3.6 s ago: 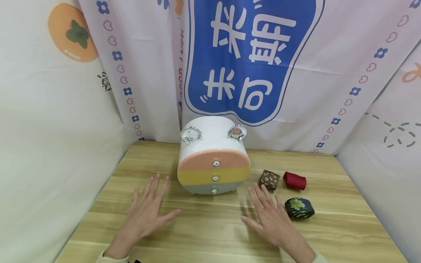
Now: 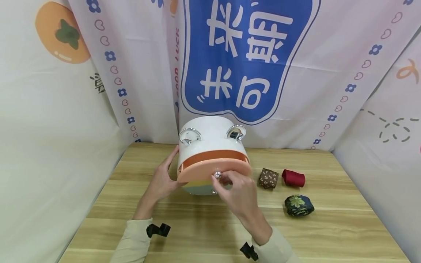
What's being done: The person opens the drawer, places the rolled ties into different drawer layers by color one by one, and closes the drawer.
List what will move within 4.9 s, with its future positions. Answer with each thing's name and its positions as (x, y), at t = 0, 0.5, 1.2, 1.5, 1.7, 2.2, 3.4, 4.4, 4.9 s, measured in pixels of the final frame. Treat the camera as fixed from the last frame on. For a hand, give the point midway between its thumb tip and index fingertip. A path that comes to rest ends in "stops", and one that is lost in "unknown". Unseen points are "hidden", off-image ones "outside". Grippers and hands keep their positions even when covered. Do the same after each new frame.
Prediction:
peach drawer with silver knob: (214, 167) (216, 171) (216, 177) stops
right hand: (211, 180) (213, 186) (213, 195) (213, 197) (214, 199) (241, 203) (291, 176) (288, 179) (288, 180)

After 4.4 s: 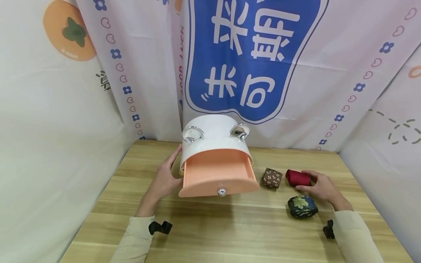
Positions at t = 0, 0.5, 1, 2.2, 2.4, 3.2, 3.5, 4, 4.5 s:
rolled red tie: (298, 178) (298, 179) (301, 176) (294, 174) (290, 172) (265, 164) (252, 163) (231, 162) (222, 164)
right hand: (292, 179) (292, 180) (296, 178) (288, 175) (285, 173) (260, 166) (248, 165) (229, 166) (220, 167)

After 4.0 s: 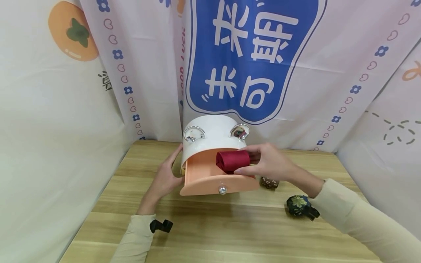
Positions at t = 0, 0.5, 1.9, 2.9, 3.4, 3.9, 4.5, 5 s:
rolled red tie: (233, 161) (223, 162) stops
right hand: (230, 165) (221, 166) (220, 165) (239, 171) (229, 193) (219, 203) (211, 199) (210, 192)

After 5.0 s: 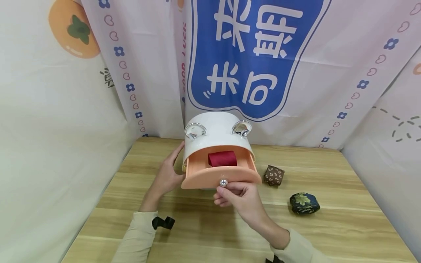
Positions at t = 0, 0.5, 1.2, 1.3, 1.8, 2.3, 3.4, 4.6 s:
peach drawer with silver knob: (221, 172) (221, 166) (219, 159) (219, 158) stops
yellow drawer with silver knob: hidden hidden (209, 174) (209, 174) (209, 174) (209, 174) (209, 174) (220, 171)
right hand: (211, 190) (211, 181) (210, 171) (210, 170) (209, 165) (209, 165) (219, 178) (211, 178)

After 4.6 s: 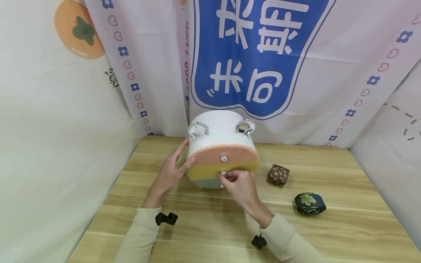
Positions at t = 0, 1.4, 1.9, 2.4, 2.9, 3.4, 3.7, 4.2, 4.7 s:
yellow drawer with silver knob: (220, 171) (221, 172) (221, 174) (223, 180) (224, 185) stops
right hand: (214, 177) (214, 180) (215, 185) (217, 193) (218, 201) (219, 207) (219, 209) (244, 213) (266, 193)

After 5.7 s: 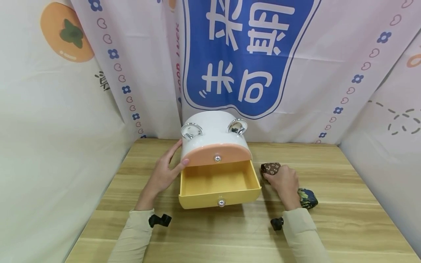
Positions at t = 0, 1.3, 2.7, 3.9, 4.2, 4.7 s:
rolled brown floral tie: (270, 170) (271, 171) (259, 165) (225, 177) (220, 177) (218, 179)
right hand: (266, 176) (270, 175) (256, 167) (223, 177) (218, 181) (215, 183)

